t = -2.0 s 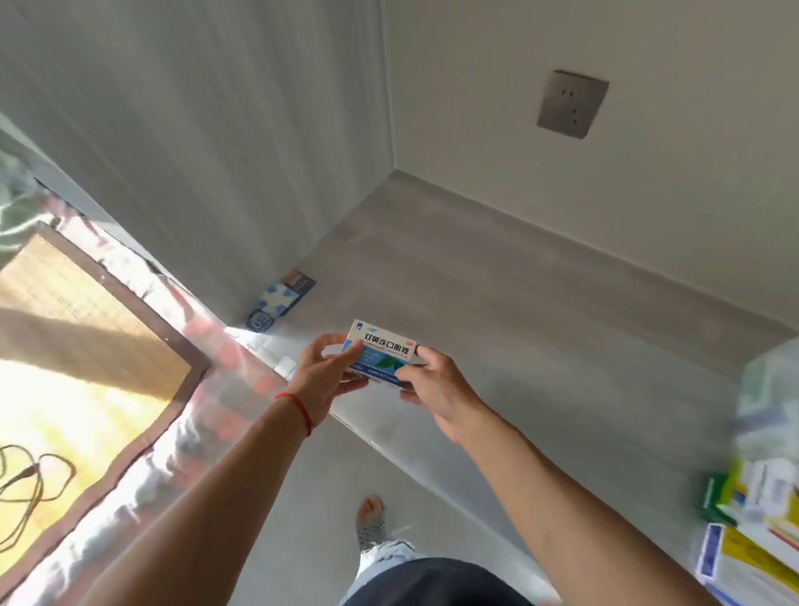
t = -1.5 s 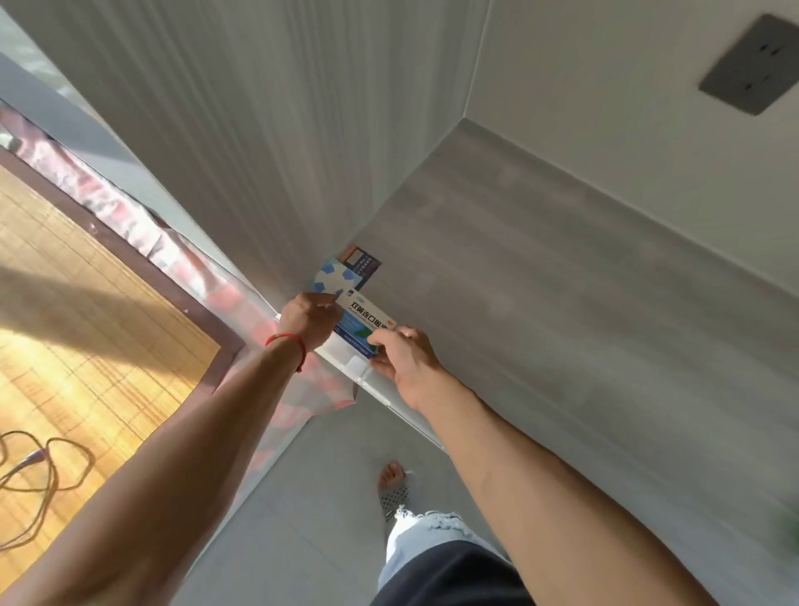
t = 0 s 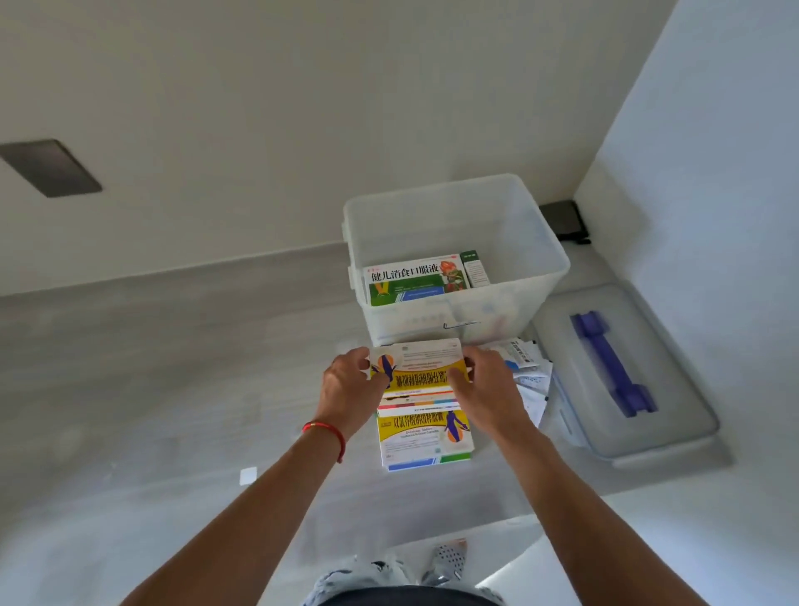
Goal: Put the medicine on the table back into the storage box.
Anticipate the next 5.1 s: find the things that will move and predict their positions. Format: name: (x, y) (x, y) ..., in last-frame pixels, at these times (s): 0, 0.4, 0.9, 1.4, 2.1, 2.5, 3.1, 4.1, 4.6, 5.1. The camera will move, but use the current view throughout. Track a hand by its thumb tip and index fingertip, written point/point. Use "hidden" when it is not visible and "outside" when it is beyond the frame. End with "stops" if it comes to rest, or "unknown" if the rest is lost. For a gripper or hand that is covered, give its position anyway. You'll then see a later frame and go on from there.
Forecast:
yellow and white medicine box: (418, 366) (459, 367) (413, 255) (403, 274) (418, 252) stops
red and white medicine box: (418, 404) (418, 404) (418, 404) (418, 404) (418, 404) (428, 360) (521, 238) (475, 250) stops
white medicine box with blue and orange stripes: hidden hidden hidden hidden hidden hidden (455, 330) (455, 330) (455, 330) (419, 373)
left hand: (385, 366)/(383, 371) (394, 346)/(390, 311) (388, 232)/(386, 206) (400, 283)/(403, 277) (407, 371)/(412, 364) (405, 371)/(412, 368) (436, 255)/(465, 254) (446, 260)/(450, 261) (423, 306)/(445, 304) (391, 397)/(387, 383)
right hand: (450, 367)/(449, 359) (502, 348)/(497, 335) (502, 237)/(492, 230) (491, 243)/(493, 250) (500, 242)/(493, 249) (451, 371)/(442, 368) (570, 236)/(541, 243) (489, 272)/(473, 266) (501, 299)/(486, 305) (451, 393)/(450, 382)

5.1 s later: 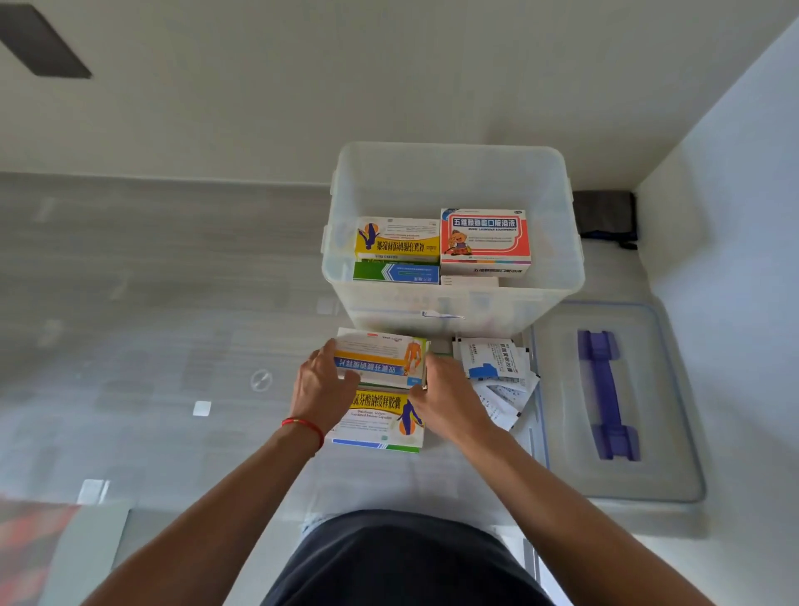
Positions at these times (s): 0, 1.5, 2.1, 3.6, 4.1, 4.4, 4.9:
white medicine box with blue and orange stripes: (381, 357) (398, 207) (392, 223) (402, 227) (402, 227) hidden hidden
long green and white medicine box: (441, 371) (441, 371) (441, 371) (437, 348) (432, 206) (419, 207) (413, 207)
left hand: (348, 374)/(349, 357) (347, 218)/(367, 205) (346, 219)/(366, 209) (377, 399)/(377, 329) (360, 227)/(383, 195) (366, 232)/(388, 221) (303, 294)/(325, 295)
right hand: (414, 384)/(418, 372) (428, 215)/(440, 219) (429, 252)/(412, 238) (500, 376)/(481, 302) (468, 236)/(470, 195) (458, 233)/(472, 207) (474, 279)/(467, 279)

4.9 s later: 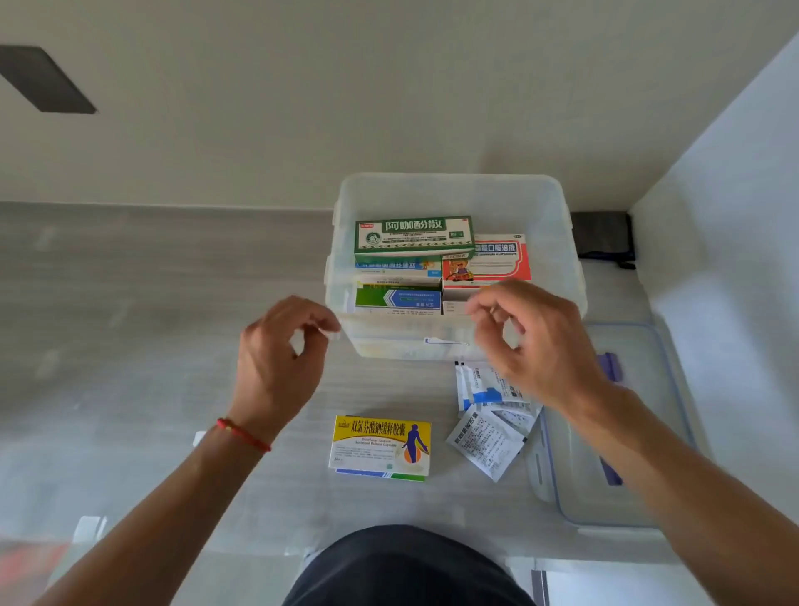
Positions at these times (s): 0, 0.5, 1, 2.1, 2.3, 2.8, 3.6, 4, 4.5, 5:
yellow and white medicine box: (381, 447) (371, 445) (427, 367) (405, 278) stops
white and blue medicine sachets: (496, 386) (496, 386) (496, 386) (496, 386) (496, 386) (480, 386) (564, 270) (504, 262) (518, 282) (518, 282)
single white medicine sachet: hidden hidden hidden hidden hidden (449, 413) (481, 412) (442, 279) (495, 249) (499, 252)
left hand: (307, 327)/(329, 327) (352, 449)/(352, 432) (385, 364)/(392, 349) (401, 277)/(414, 272) (383, 266)/(402, 262) (450, 432)/(448, 405) (462, 419)/(451, 413) (433, 298)/(412, 292) (472, 263)/(472, 254) (460, 369)/(490, 373)
right hand: (479, 311)/(471, 311) (401, 474)/(384, 416) (450, 430)/(439, 313) (524, 296)/(516, 300) (531, 382)/(525, 384) (490, 401)/(490, 370) (573, 265)/(581, 275) (545, 225)/(545, 216) (605, 316)/(608, 284) (489, 438)/(483, 368)

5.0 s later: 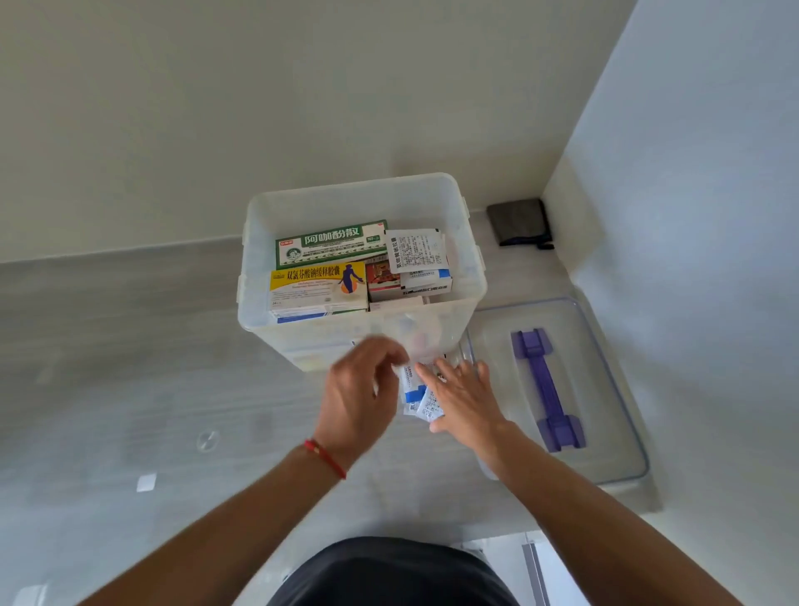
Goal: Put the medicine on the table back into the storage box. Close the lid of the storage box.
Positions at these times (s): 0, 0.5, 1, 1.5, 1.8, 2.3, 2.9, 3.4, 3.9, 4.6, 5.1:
bunch of white medicine sachets: (424, 397) (431, 411) (434, 418) (429, 288) (414, 264) (421, 258) (421, 258) (421, 258) hidden hidden hidden
clear lid with purple handle: (549, 390) (549, 390) (549, 390) (549, 390) (549, 390) (549, 390) (551, 397) (587, 416) (446, 265) (347, 242) (356, 241)
left hand: (376, 363)/(402, 361) (402, 409)/(402, 420) (402, 422)/(406, 395) (409, 298)/(407, 271) (395, 265)/(393, 244) (441, 291)/(467, 279) (467, 397)/(480, 373) (512, 370)/(513, 299) (329, 207)/(322, 179) (240, 272)/(221, 243) (255, 241)/(236, 217)
right hand: (436, 429)/(422, 363) (421, 433)/(427, 380) (416, 434)/(427, 391) (437, 257)/(439, 256) (486, 259)/(480, 249) (557, 407)/(561, 391) (554, 381)/(562, 387) (634, 411)/(635, 409) (507, 238)/(500, 220) (363, 214)/(355, 206) (454, 206)/(465, 230)

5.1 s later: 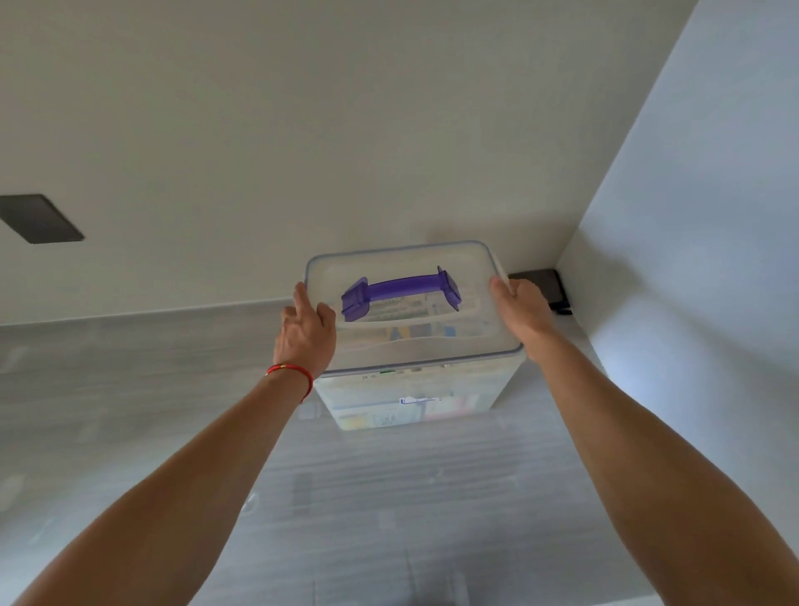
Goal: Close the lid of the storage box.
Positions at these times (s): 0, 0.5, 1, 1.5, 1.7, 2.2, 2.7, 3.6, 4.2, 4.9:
clear lid with purple handle: (406, 306) (411, 307) (417, 308) (411, 305) (411, 301) (411, 301) (411, 302) (413, 303) (422, 312) (423, 310)
left hand: (319, 306)/(300, 284) (323, 310)/(301, 284) (429, 313)/(424, 283) (427, 316)/(423, 286) (419, 312)/(405, 274) (393, 271)/(385, 247) (395, 261)/(386, 251) (322, 268)/(294, 295) (321, 272)/(312, 290) (315, 273)/(312, 288)
right hand: (492, 277)/(501, 298) (498, 283)/(498, 297) (501, 282)/(504, 296) (437, 250)/(434, 244) (436, 249)/(438, 246) (459, 245)/(463, 246) (476, 243)/(493, 259) (490, 248)/(503, 268) (502, 258)/(498, 269) (484, 238)/(482, 265)

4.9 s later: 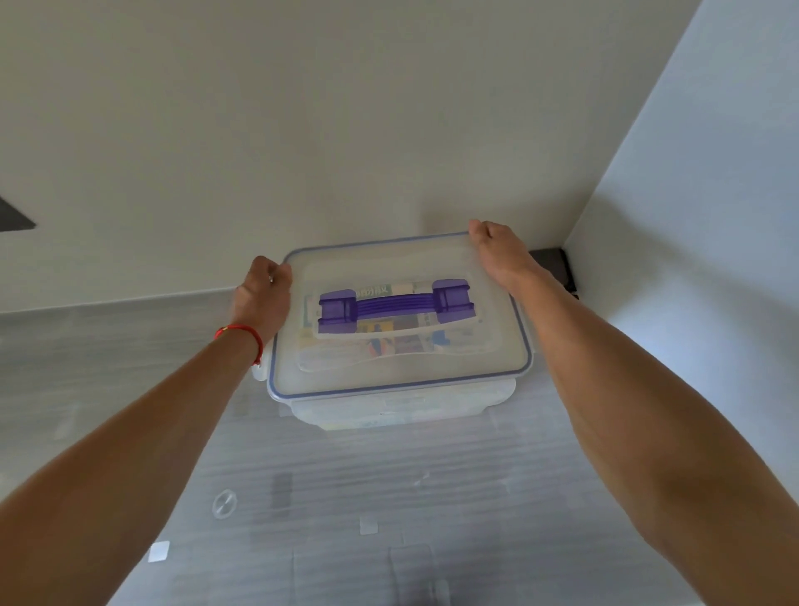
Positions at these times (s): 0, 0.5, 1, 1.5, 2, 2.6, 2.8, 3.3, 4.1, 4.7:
left hand: (282, 264)/(281, 280) (278, 267)/(282, 274) (268, 267)/(275, 277) (283, 280)/(309, 245) (353, 239)/(343, 242) (356, 238)/(340, 237) (358, 238)/(342, 238) (354, 234)/(342, 240) (354, 230)/(339, 239) (350, 234)/(345, 247)
right hand: (476, 220)/(474, 251) (475, 228)/(473, 254) (472, 225)/(459, 237) (434, 235)/(437, 240) (422, 228)/(431, 230) (418, 229)/(425, 223) (440, 222)/(438, 224) (452, 218)/(463, 239) (501, 281)/(498, 303) (460, 258)/(457, 226)

